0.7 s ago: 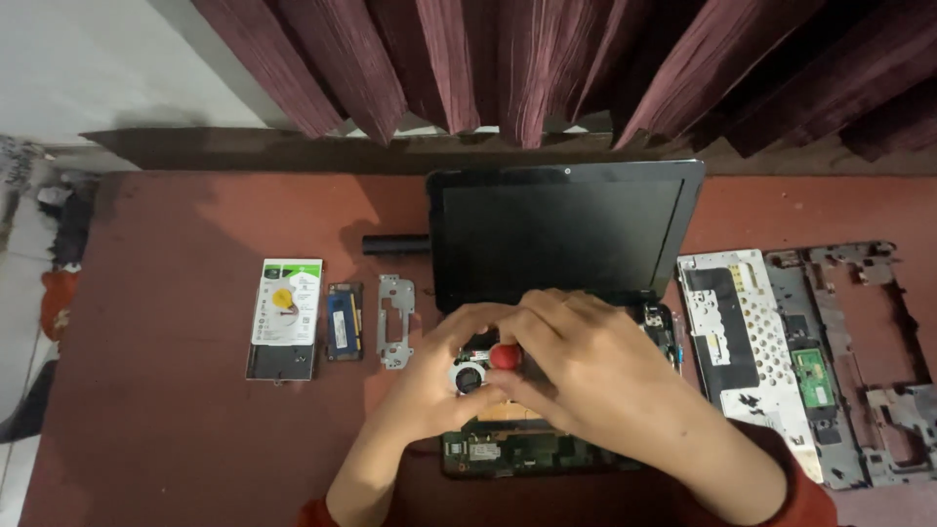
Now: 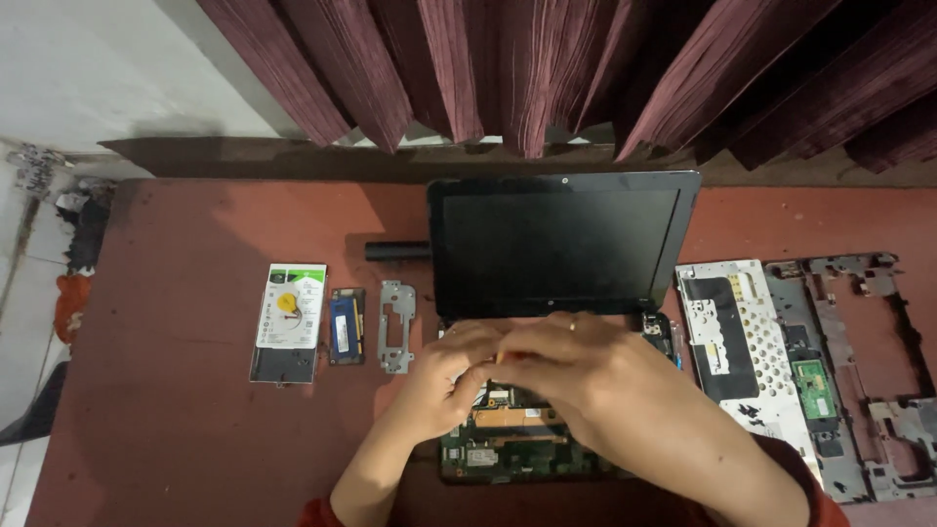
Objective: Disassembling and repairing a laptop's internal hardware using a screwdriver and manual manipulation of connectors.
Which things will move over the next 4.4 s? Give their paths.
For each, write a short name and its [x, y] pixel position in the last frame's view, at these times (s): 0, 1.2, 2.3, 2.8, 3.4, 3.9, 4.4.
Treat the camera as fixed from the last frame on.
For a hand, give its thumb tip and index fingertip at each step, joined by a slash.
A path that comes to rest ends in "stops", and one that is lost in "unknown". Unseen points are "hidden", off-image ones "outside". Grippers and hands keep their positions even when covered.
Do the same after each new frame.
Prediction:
yellow screwdriver with red cap: [508, 357] [504, 360] [502, 351] [499, 352] [496, 353] [500, 357] [541, 353]
left hand: [495, 359]/[513, 359] [514, 384]/[512, 334] [495, 367]/[514, 331] [502, 362]/[495, 348] [497, 357]/[509, 341] [468, 357]/[486, 322] [407, 438]/[405, 426]
right hand: [536, 385]/[483, 370] [500, 372]/[497, 350] [480, 370]/[500, 338] [501, 386]/[462, 342] [490, 371]/[481, 328] [493, 379]/[503, 343] [535, 377]/[565, 336]

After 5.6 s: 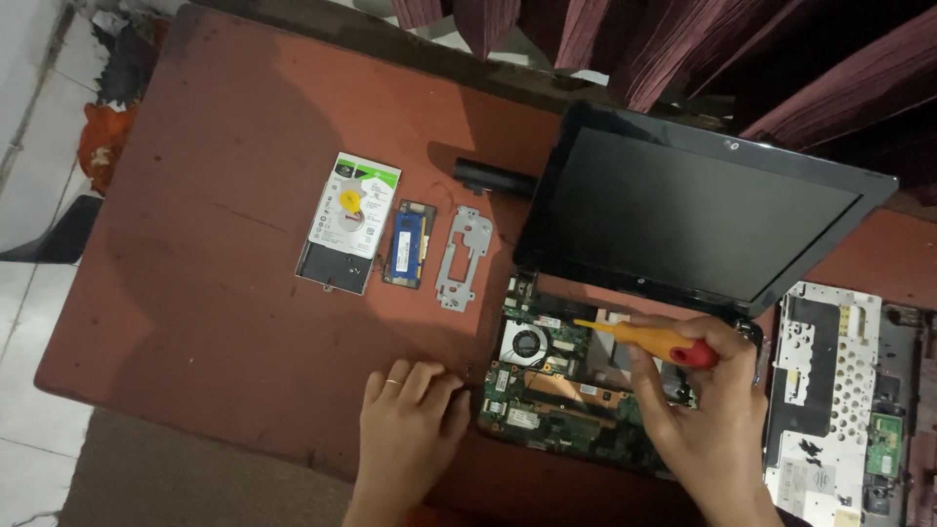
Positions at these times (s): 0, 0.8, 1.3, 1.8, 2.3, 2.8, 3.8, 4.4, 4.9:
yellow screwdriver with red cap: [651, 340] [673, 353] [743, 455] outside [703, 517] outside outside outside outside
tiny black screw: hidden [451, 393] [553, 444] [620, 503] [634, 503] hidden hidden hidden hidden
left hand: [463, 390]/[459, 385] [448, 400]/[439, 411] [543, 434]/[531, 429] [610, 486]/[583, 410] [634, 491]/[605, 454] [672, 520]/[646, 420] [613, 473]/[632, 443] [622, 464]/[638, 443] outside/[718, 523]
right hand: [636, 363]/[689, 330] [655, 375]/[712, 342] [726, 477]/[837, 454] outside outside/[732, 504] outside outside outside/[730, 516] outside

